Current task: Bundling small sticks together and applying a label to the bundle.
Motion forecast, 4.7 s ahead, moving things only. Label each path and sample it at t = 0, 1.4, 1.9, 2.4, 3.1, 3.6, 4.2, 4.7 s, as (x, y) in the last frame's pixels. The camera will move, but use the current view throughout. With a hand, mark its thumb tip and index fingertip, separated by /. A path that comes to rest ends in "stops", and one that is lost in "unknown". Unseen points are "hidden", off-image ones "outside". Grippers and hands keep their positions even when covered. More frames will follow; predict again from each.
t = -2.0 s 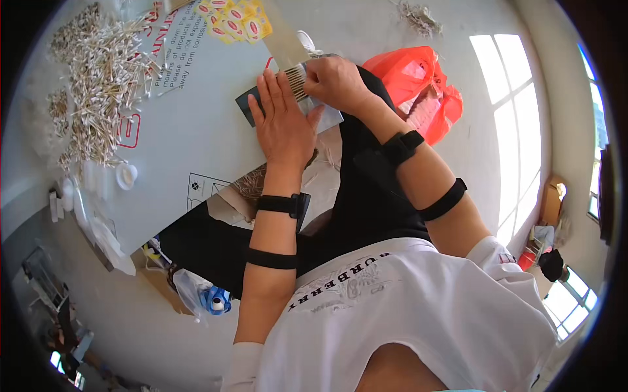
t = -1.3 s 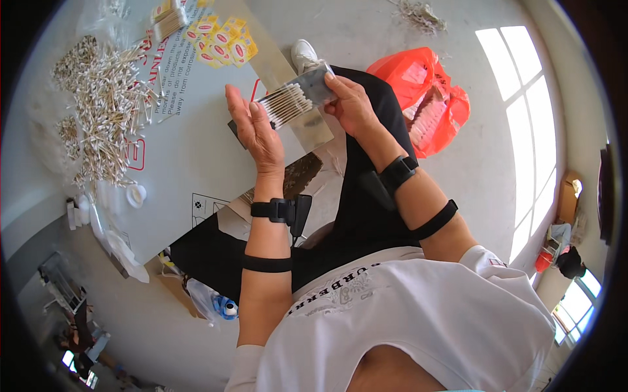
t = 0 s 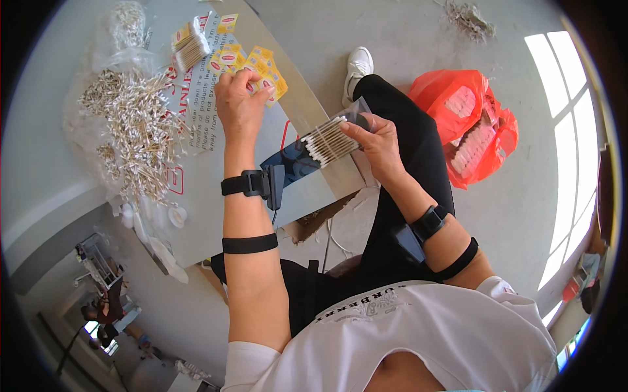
yellow paper label: hidden hidden hidden hidden hidden (264, 89) (306, 153) (315, 145)
left hand: (266, 89)/(254, 79) (342, 159)/(292, 131) (348, 164)/(305, 130) (353, 167)/(300, 136) (341, 167)/(300, 135) (266, 88)/(254, 82) (300, 148)/(301, 156) (306, 143)/(302, 151)
right hand: (342, 123)/(342, 128) (342, 114)/(338, 116) (342, 119)/(343, 128) (345, 133)/(349, 135) (345, 135)/(347, 135) (349, 125)/(352, 134) (344, 122)/(347, 127) (343, 122)/(343, 123)

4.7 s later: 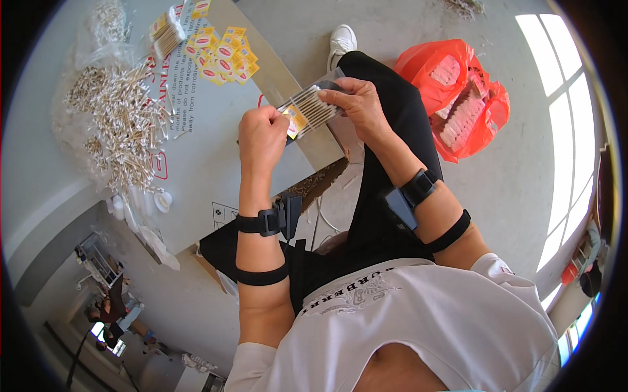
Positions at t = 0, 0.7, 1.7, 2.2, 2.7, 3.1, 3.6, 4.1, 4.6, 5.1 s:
clear plastic bag: (319, 101) (321, 98) (315, 101) (317, 100) (315, 102) (315, 102) (309, 109) (320, 99) (318, 102) (315, 102)
yellow paper label: (293, 120) (300, 113) (305, 107) stops
left hand: (285, 118)/(281, 126) (288, 109)/(284, 107) (324, 130)/(270, 108) unknown
right hand: (319, 93)/(320, 95) (320, 84)/(318, 91) (317, 79)/(316, 93) (318, 76)/(316, 93) (319, 77)/(315, 93) (317, 82)/(316, 87) (324, 124)/(296, 97) (328, 75)/(336, 61) (319, 74)/(320, 88) (315, 77)/(323, 92)

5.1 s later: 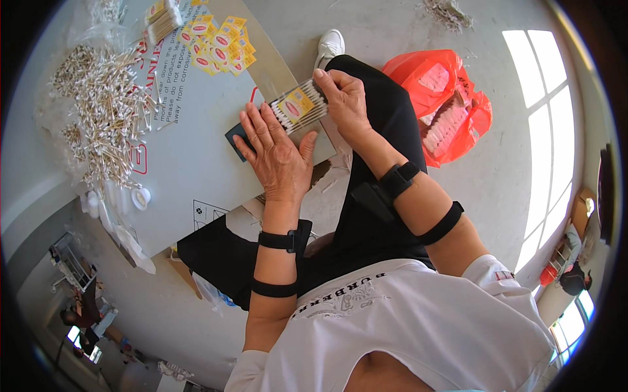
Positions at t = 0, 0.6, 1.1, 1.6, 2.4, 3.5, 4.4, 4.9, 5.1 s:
clear plastic bag: (308, 100) (308, 100) (310, 100) (306, 100) (303, 99) (274, 109) (182, 145) stops
bunch of cotton swabs: (297, 107) (296, 108) (296, 108) (296, 108) (295, 105) (265, 116) (187, 142) stops
right hand: (310, 75)/(316, 91) (320, 82)/(318, 91) (322, 94)/(326, 103) (320, 86)/(317, 97) (310, 79)/(309, 87) (335, 74)/(348, 61) (165, 83)/(177, 73) (176, 79)/(183, 73) (171, 85)/(179, 77)

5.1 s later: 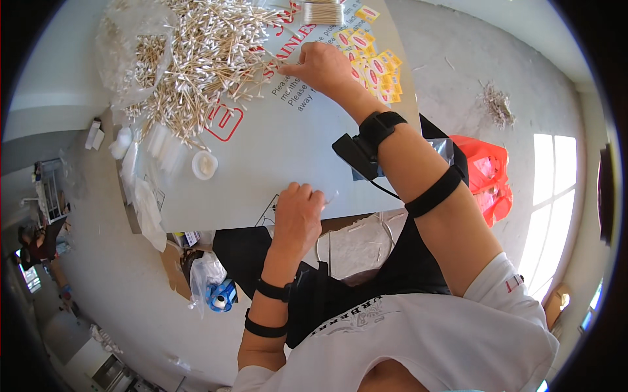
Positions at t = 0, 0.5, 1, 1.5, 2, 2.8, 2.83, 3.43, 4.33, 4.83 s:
bunch of cotton swabs: hidden hidden hidden (308, 120) (310, 142) (315, 141) (321, 148) stops
left hand: (320, 207)/(317, 206) (297, 139)/(297, 131) (295, 106)/(296, 91) (289, 127)/(285, 94) (301, 139)/(300, 128) (273, 112)/(273, 102) (273, 117)/(273, 108) (284, 128)/(287, 123) (246, 107)/(248, 102) (255, 118)/(259, 111)
right hand: (295, 69)/(305, 67) (327, 81)/(329, 83) (329, 86)/(333, 85) (340, 182)/(347, 164) (323, 142)/(325, 138) (325, 142)/(325, 131) (328, 138)/(326, 124) (321, 115)/(320, 109) (300, 109)/(296, 105) (320, 105)/(317, 99)

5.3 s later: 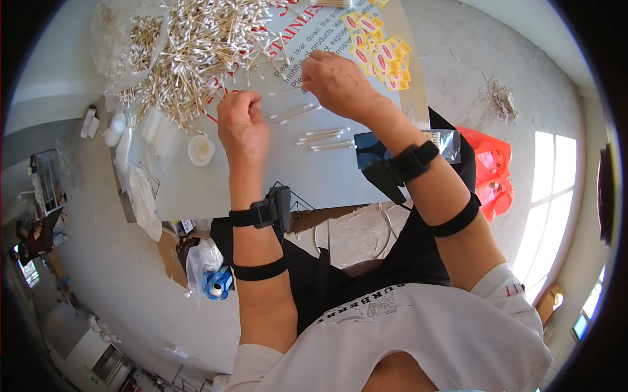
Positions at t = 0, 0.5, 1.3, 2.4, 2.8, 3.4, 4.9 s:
bunch of cotton swabs: (325, 139) (311, 140) (332, 138) (320, 139) stops
left hand: (260, 106)/(259, 98) (285, 116)/(276, 107) (310, 121)/(308, 113) (293, 136)/(294, 125) (294, 138)/(297, 125) (292, 137)/(291, 121) (274, 108)/(274, 98)
right hand: (308, 86)/(314, 82) (326, 151)/(334, 143) (329, 93)/(331, 91) (341, 150)/(341, 138) (340, 152)/(342, 138) (337, 121)/(337, 108) (306, 89)/(310, 78)

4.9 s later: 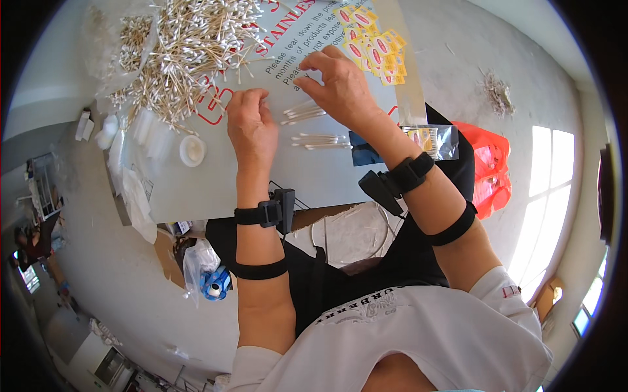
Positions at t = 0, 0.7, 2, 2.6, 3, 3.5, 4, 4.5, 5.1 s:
bunch of cotton swabs: (319, 140) (319, 140) (326, 130) (334, 134) (339, 132) (334, 138) stops
left hand: (269, 106)/(268, 96) (234, 91)/(232, 94) (300, 117)/(303, 112) (308, 123)/(288, 94) (346, 154)/(318, 109) (294, 118)/(285, 88) (345, 167)/(320, 116) unknown
right hand: (301, 86)/(305, 74) (296, 73)/(298, 74) (337, 74)/(333, 67) (358, 104)/(348, 88) (363, 110)/(352, 93) (349, 115)/(344, 95) (358, 141)/(357, 138) (353, 153)/(353, 150) (352, 149)/(352, 144)

